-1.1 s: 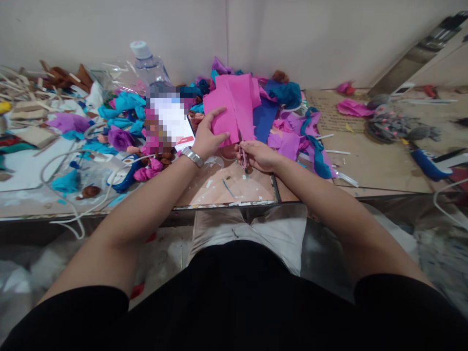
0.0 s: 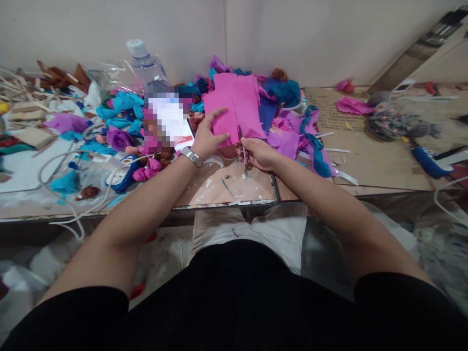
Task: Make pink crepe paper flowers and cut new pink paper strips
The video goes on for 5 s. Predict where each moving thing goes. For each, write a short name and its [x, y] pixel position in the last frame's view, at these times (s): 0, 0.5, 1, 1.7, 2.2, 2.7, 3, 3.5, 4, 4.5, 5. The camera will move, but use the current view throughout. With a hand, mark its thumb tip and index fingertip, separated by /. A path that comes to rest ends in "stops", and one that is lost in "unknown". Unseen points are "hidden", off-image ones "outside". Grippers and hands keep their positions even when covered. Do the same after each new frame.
left hand: [233, 135]/[226, 109] [231, 136]/[226, 110] [232, 137]/[227, 110] [233, 136]/[227, 110] [232, 140]/[229, 110] [233, 141]/[230, 111] [233, 142]/[232, 111] [239, 145]/[234, 112] [240, 146]/[234, 112] [241, 148]/[236, 114] [233, 130]/[228, 107]
right hand: [238, 137]/[238, 146] [236, 135]/[238, 147] [236, 137]/[239, 148] [238, 132]/[240, 147] [238, 131]/[240, 147] [238, 131]/[242, 148] [239, 128]/[242, 146] [244, 124]/[243, 147] [243, 124]/[242, 143] [243, 125]/[238, 136] [240, 129]/[238, 136]

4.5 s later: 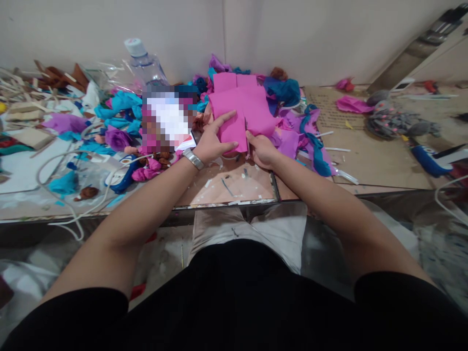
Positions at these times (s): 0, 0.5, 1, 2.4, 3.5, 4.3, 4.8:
pink crepe paper sheet: [239, 110] [238, 111] [236, 114] [237, 116] [235, 118] [237, 122] [236, 123]
left hand: [241, 147]/[235, 113] [233, 130]/[227, 106] [235, 136]/[227, 110] [238, 145]/[232, 111] [230, 125]/[226, 108] [237, 138]/[232, 115] [238, 139]/[234, 115]

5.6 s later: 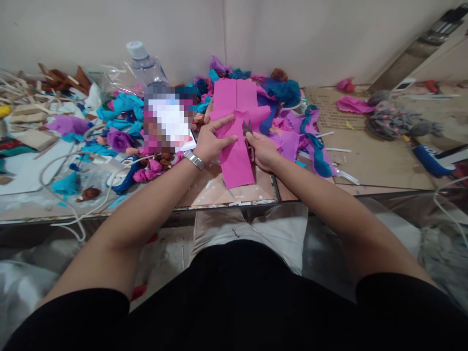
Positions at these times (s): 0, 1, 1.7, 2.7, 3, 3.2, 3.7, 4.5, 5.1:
left hand: [238, 140]/[234, 116] [233, 129]/[228, 117] [232, 129]/[229, 115] [238, 139]/[235, 116] [239, 142]/[237, 116] [238, 142]/[235, 113] [239, 142]/[235, 111] [237, 134]/[231, 115] [238, 138]/[235, 115]
right hand: [242, 128]/[242, 139] [244, 127]/[245, 145] [236, 142]/[236, 149] unknown

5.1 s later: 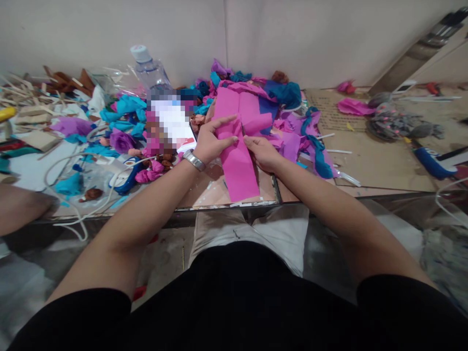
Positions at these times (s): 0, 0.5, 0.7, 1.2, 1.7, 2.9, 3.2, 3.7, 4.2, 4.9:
left hand: [240, 140]/[236, 117] [234, 133]/[231, 118] [233, 132]/[229, 117] [240, 137]/[235, 116] [243, 142]/[238, 117] [240, 136]/[231, 117] [234, 131]/[231, 125] [237, 135]/[231, 117] [239, 136]/[232, 114] [240, 139]/[237, 120]

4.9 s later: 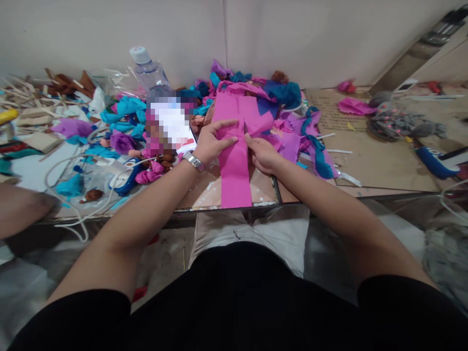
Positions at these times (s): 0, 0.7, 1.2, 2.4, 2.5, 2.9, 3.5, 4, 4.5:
pink-handled scissors: [247, 143] [248, 142] [249, 142] [245, 145] [245, 146] [241, 151] [243, 153] [245, 151] [242, 149]
left hand: [240, 140]/[236, 121] [244, 142]/[239, 120] [243, 142]/[240, 121] [234, 137]/[233, 120] [234, 136]/[233, 121] [230, 132]/[225, 119] [230, 129]/[224, 107] [231, 133]/[225, 108] [231, 132]/[229, 112]
right hand: [240, 129]/[242, 147] [243, 131]/[241, 146] [242, 127]/[244, 145] [241, 133]/[244, 154] [240, 134]/[243, 154] [234, 141]/[237, 157] [236, 145]/[237, 157] [237, 138]/[240, 150] [235, 140]/[239, 153]

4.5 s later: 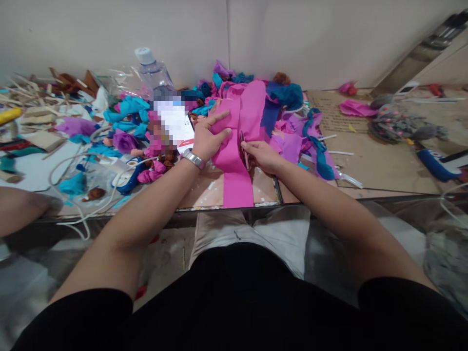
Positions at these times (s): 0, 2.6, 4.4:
pink-handled scissors: [244, 149] [248, 144] [250, 142]
left hand: [233, 132]/[231, 112] [238, 141]/[233, 109] [242, 144]/[237, 112]
right hand: [237, 140]/[241, 154] [243, 132]/[241, 150] [244, 130]/[242, 141]

